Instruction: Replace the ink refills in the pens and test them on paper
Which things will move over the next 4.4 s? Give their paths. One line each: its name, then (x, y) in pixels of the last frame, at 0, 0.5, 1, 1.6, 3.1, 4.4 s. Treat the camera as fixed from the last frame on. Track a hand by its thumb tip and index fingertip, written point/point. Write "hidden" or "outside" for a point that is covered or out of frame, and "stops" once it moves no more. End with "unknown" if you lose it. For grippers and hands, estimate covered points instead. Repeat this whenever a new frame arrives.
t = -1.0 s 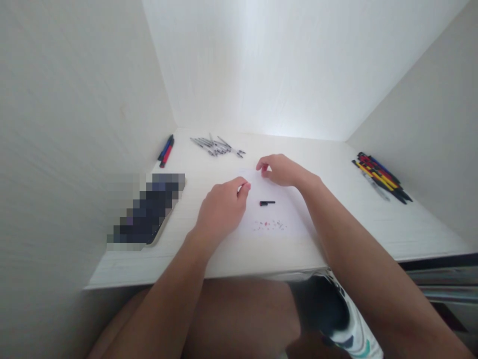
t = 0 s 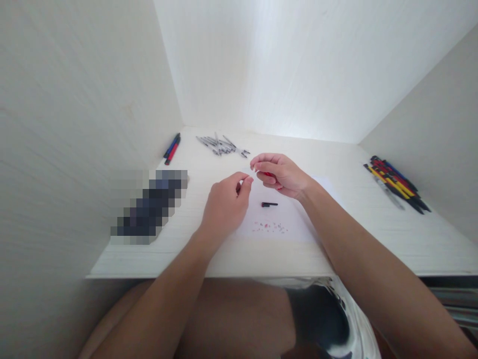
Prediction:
red pen barrel: (270, 177) (265, 166) (267, 167) (266, 167) (267, 163) (253, 172)
left hand: (249, 178)/(252, 186) (247, 176)/(251, 183) (249, 177)/(252, 185) (251, 177)/(255, 183) (246, 179)/(248, 185) (241, 194)/(251, 189)
right hand: (253, 168)/(253, 167) (251, 167)/(253, 167) (254, 172)/(255, 174) (255, 174)/(253, 172) (273, 146)/(274, 149) (253, 152)/(256, 157)

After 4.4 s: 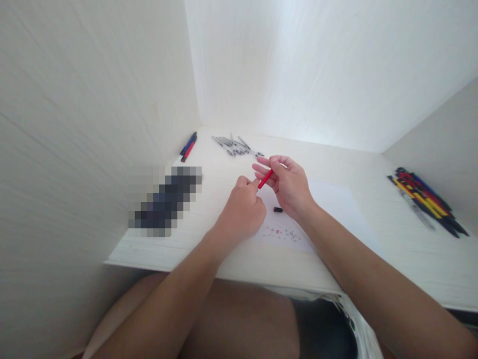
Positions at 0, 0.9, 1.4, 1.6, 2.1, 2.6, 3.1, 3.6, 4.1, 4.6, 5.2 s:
red pen barrel: (267, 177) (266, 165) (266, 162) (269, 161) (267, 163) (273, 159) (274, 157) (272, 161) (268, 162) (269, 163) (280, 157)
black pen grip and tip section: hidden (236, 177) (234, 170) (236, 171) (236, 174) (241, 170) (241, 165) (238, 169) (239, 166) (242, 165) (251, 170)
left hand: (253, 197)/(264, 193) (250, 167)/(235, 158) (246, 161)/(231, 153) (247, 160)/(232, 155) (239, 157)/(241, 161) (243, 163)/(240, 168) (233, 151)/(241, 159) (247, 160)/(254, 178) (226, 150)/(249, 188) (234, 156)/(240, 188) (245, 173)/(244, 192)
right hand: (269, 156)/(272, 161) (272, 149)/(269, 152) (274, 150)/(270, 154) (275, 149)/(271, 154) (272, 154)/(268, 158) (278, 151)/(275, 153) (280, 149)/(277, 152) (276, 151)/(274, 158) (270, 153)/(271, 163) (269, 154)/(270, 163) (277, 153)/(283, 149)

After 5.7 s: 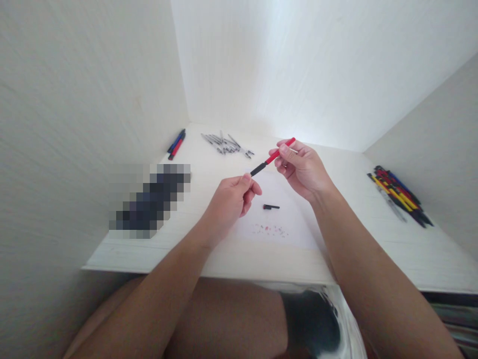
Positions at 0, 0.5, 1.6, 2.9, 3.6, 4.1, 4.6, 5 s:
red pen barrel: (280, 151) (283, 151) (291, 156) stops
black pen grip and tip section: (256, 171) (260, 179) (266, 183) (274, 178) (270, 176) (267, 174) stops
left hand: (255, 176)/(259, 195) (260, 183)/(254, 203) (264, 186)/(274, 200) (272, 184)/(271, 200) (269, 182)/(269, 197) (264, 177)/(263, 196) (264, 178)/(274, 199) (262, 179)/(263, 196)
right hand: (278, 143)/(278, 148) (278, 141)/(285, 153) (274, 139)/(280, 164) (282, 133)/(288, 160) (282, 132)/(285, 159) (283, 133)/(282, 161) stops

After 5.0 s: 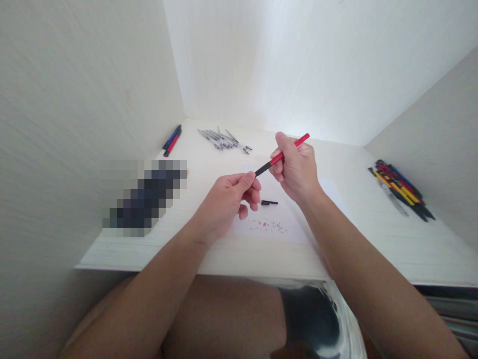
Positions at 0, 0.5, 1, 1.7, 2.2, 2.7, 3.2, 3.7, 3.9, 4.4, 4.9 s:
red pen barrel: (290, 148) (292, 147) (290, 148) (286, 150) (281, 154) (281, 145) (288, 144) (298, 147) (284, 156) (258, 164) (257, 166)
black pen grip and tip section: (261, 171) (262, 168) (259, 170) (263, 177) (261, 182) (260, 178) (265, 172) (265, 156) hidden hidden hidden
black pen end cap with clip: (269, 202) (269, 202) (269, 202) (269, 202) (269, 202) (269, 202) (269, 202) (268, 208) (269, 210) (247, 176) (248, 169)
left hand: (259, 174)/(260, 191) (261, 173)/(266, 191) (258, 172)/(261, 188) (260, 185)/(262, 194) (261, 191)/(254, 209) (265, 184)/(266, 190) (261, 203)/(258, 201) (264, 205)/(262, 208) (263, 203)/(260, 208) (242, 169)/(246, 172) (242, 166)/(240, 166)
right hand: (277, 125)/(277, 157) (279, 124)/(277, 154) (277, 125)/(275, 156) (270, 131)/(274, 160) (263, 136)/(270, 166) (248, 151)/(261, 176) (259, 140)/(267, 169) (267, 139)/(265, 156) (267, 143)/(262, 151) (265, 163)/(255, 167) (259, 165)/(251, 169)

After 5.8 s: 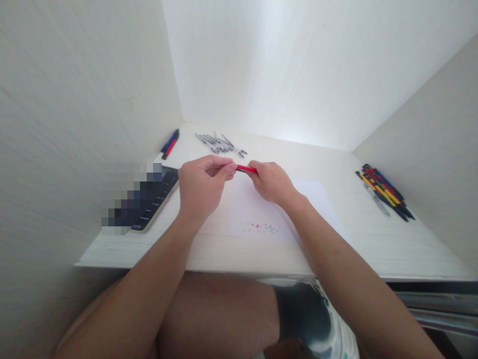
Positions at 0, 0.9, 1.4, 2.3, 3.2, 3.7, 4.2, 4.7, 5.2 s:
red pen barrel: (249, 170) (250, 175) (251, 177) (257, 177) (287, 161) (288, 162) (282, 167) (273, 162) (272, 162)
black pen grip and tip section: hidden hidden hidden hidden (260, 164) (263, 168) (257, 167) (251, 168) (250, 169)
black pen end cap with clip: (237, 170) (240, 174) (232, 178) hidden (301, 159) (302, 157) (297, 164) (288, 155) (287, 155)
left hand: (236, 165)/(235, 164) (243, 169)/(242, 172) (242, 167)/(240, 171) (254, 166)/(257, 178) (274, 216)/(263, 226) (270, 225)/(261, 228) (271, 231)/(258, 233) stops
right hand: (247, 169)/(249, 177) (247, 176)/(247, 186) (248, 179)/(249, 190) (255, 181)/(256, 188) (279, 142)/(260, 162) (265, 162)/(263, 166) (256, 169)/(255, 168) (251, 167)/(254, 171) (251, 166)/(253, 171)

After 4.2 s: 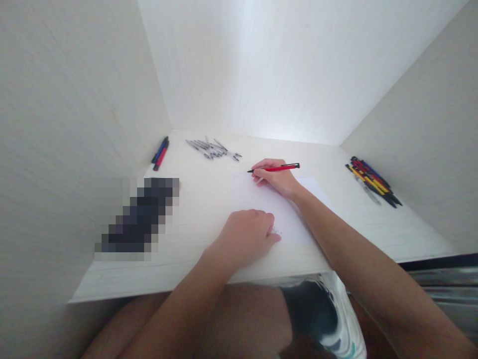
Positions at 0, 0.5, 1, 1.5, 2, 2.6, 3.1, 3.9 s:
red pen barrel: (279, 169) (269, 163) stops
black pen end cap with clip: (295, 166) (284, 156) stops

